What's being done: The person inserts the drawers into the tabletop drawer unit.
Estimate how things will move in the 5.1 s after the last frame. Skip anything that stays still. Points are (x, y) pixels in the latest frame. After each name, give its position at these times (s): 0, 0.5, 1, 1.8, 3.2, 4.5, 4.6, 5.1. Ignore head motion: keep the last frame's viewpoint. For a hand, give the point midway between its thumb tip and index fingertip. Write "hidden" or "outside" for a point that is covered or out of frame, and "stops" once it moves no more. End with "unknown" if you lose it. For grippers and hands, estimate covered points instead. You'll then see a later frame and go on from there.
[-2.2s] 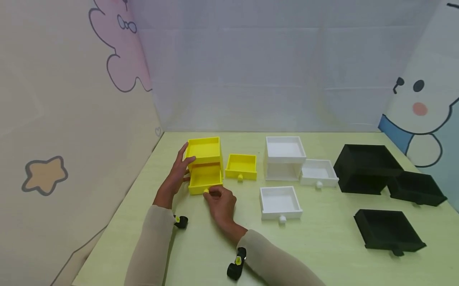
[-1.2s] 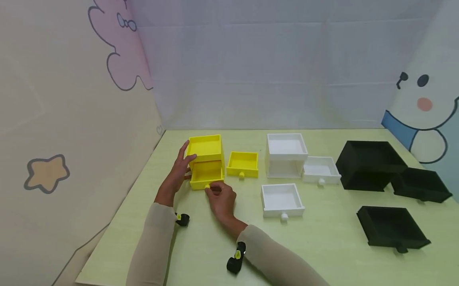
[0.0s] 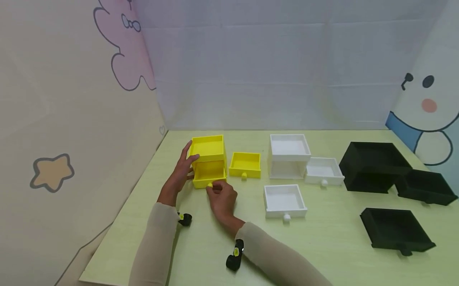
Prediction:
right hand: (208, 186) (208, 185) (208, 183) (208, 179) (209, 176) (235, 176) (238, 176) (240, 176)

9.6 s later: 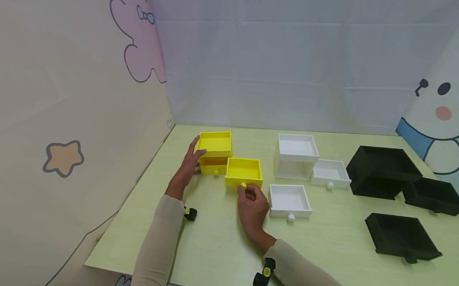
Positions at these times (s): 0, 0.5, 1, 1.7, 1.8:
yellow drawer with knob: (244, 172) (239, 174) (234, 175) (224, 174) (224, 174)
right hand: (240, 187) (235, 189) (230, 190) (221, 189) (221, 189)

